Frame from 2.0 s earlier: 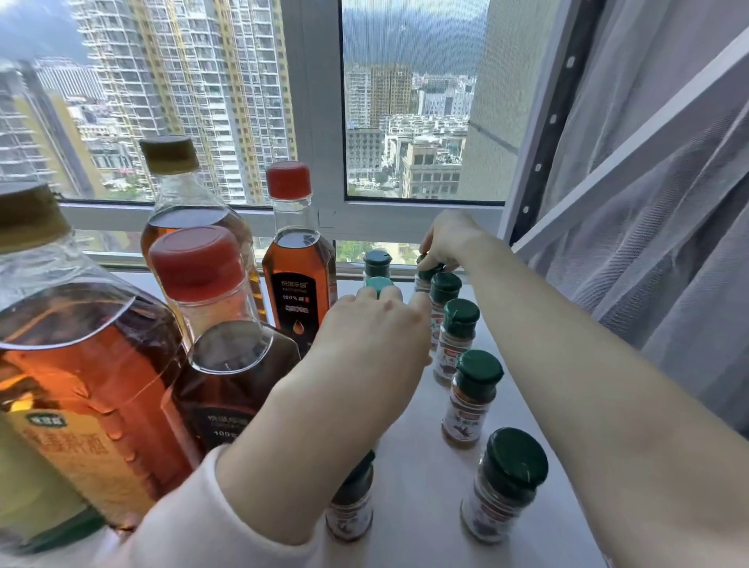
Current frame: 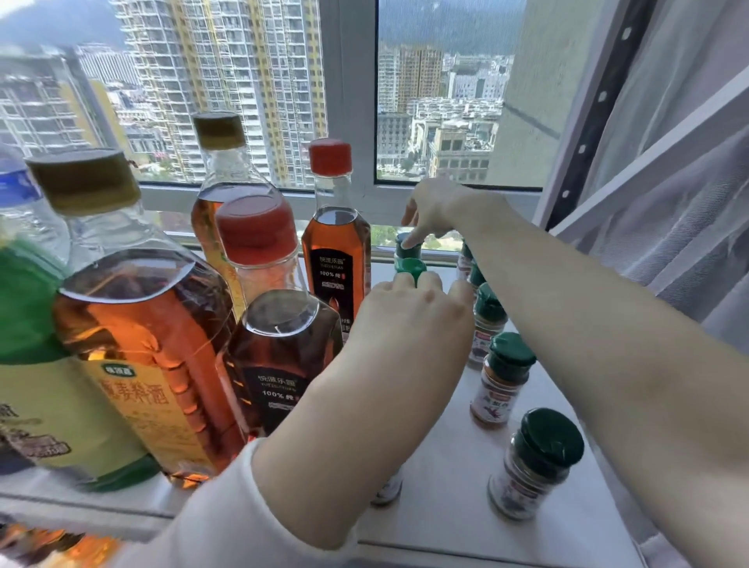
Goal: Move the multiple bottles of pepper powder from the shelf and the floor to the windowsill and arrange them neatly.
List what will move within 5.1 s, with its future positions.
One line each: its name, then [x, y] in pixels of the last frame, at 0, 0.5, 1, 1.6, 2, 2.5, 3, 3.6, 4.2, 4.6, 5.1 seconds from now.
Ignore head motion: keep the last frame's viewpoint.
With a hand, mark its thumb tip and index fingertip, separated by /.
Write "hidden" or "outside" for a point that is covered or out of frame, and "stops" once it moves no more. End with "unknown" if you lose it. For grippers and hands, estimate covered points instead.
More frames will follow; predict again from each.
pepper jar with bright green cap: [410, 269] [410, 269] [410, 269] [408, 275] [435, 283] [444, 288] stops
pepper jar with dark green cap: hidden hidden hidden hidden [405, 298] [405, 298] [405, 306] [445, 316] stops
pepper jar with bright green cap: hidden hidden hidden hidden hidden hidden [388, 333] [388, 333] [406, 356] [420, 373] [441, 373]
left hand: [448, 319]/[452, 277] [455, 316]/[459, 273] [449, 317]/[454, 273] [467, 346]/[455, 288] [470, 360]/[464, 304] [477, 382]/[465, 320] [467, 398]/[476, 333] [481, 420]/[492, 358] [461, 506]/[437, 378] outside/[480, 454] outside/[455, 496]

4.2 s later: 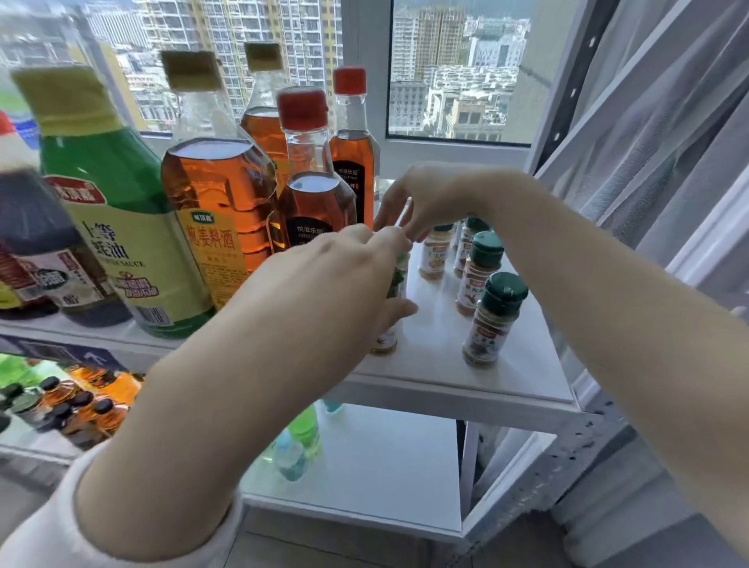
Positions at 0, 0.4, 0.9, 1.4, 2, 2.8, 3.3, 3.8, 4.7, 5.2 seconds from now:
pepper jar with bright green cap: [405, 254] [415, 265] [430, 262] stops
pepper jar with dark green cap: [389, 319] [389, 319] [389, 319] [374, 315] [413, 312] [441, 308] [446, 312] stops
red-capped oil bottle with black label: [314, 197] [314, 197] [314, 197] [314, 197] [314, 197] [314, 197] [314, 197] [335, 231] [359, 239] [361, 237]
left hand: [429, 286]/[420, 219] [453, 344]/[448, 276] [429, 376]/[431, 310] [357, 386]/[359, 322] [418, 349]/[386, 291] [446, 343]/[424, 299] [309, 323]/[292, 283] [305, 319]/[312, 282] [306, 233]/[331, 227] unknown
right hand: [390, 246]/[371, 227] [413, 249]/[396, 232] [422, 241]/[408, 219] [374, 294]/[363, 263] [486, 275]/[512, 233] [475, 341]/[510, 303] [344, 314]/[362, 277] [369, 313]/[358, 280] [378, 322]/[390, 276] unknown

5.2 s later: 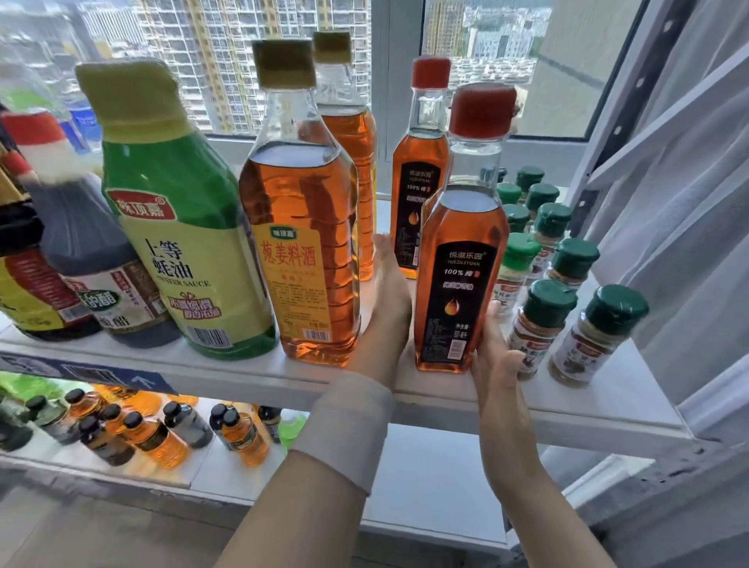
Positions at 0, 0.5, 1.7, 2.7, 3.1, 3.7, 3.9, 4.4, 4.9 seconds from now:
red-capped oil bottle with black label: [427, 168] [431, 167] [444, 162] stops
gold-capped cooking wine bottle: [302, 223] [302, 223] [302, 223] [302, 223] [302, 223] [308, 226] [336, 224] [353, 225] [346, 229]

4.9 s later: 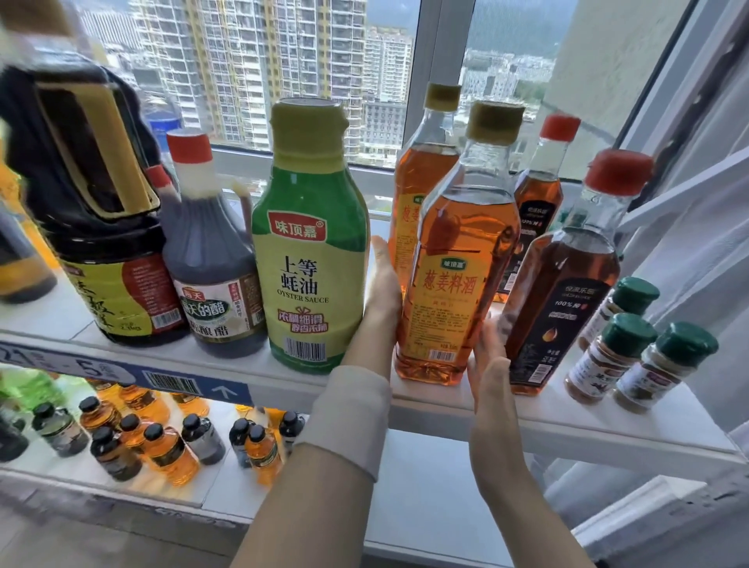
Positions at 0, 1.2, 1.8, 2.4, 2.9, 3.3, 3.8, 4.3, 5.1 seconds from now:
gold-capped cooking wine bottle: [421, 187] hidden [440, 171] [434, 181] stops
green oyster sauce bottle: [310, 246] [310, 246] [310, 246] [310, 246] [310, 246] [321, 241] [357, 243] [355, 244] [365, 247]

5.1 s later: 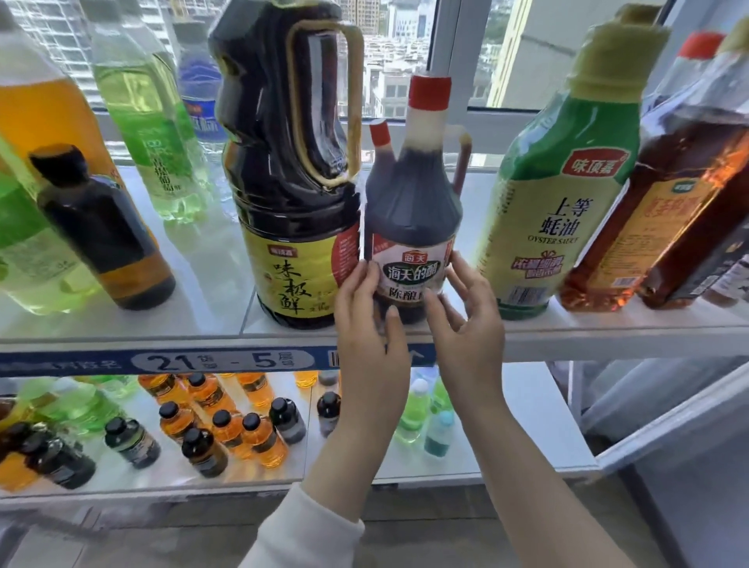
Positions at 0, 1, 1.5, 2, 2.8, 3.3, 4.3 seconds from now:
large dark soy sauce jug: [295, 164] [295, 164] [303, 160] [313, 162] [310, 160] [297, 161] [297, 161]
left hand: [386, 306]/[376, 258] [387, 311]/[376, 261] [283, 288]/[241, 243] [293, 287]/[265, 237] [293, 285]/[265, 235] [264, 294]/[241, 259] [401, 298]/[383, 256]
right hand: [425, 291]/[451, 249] [437, 298]/[464, 265] [313, 305]/[360, 260] [320, 305]/[359, 255] [318, 304]/[361, 255] [362, 315]/[386, 277] [434, 300]/[452, 257]

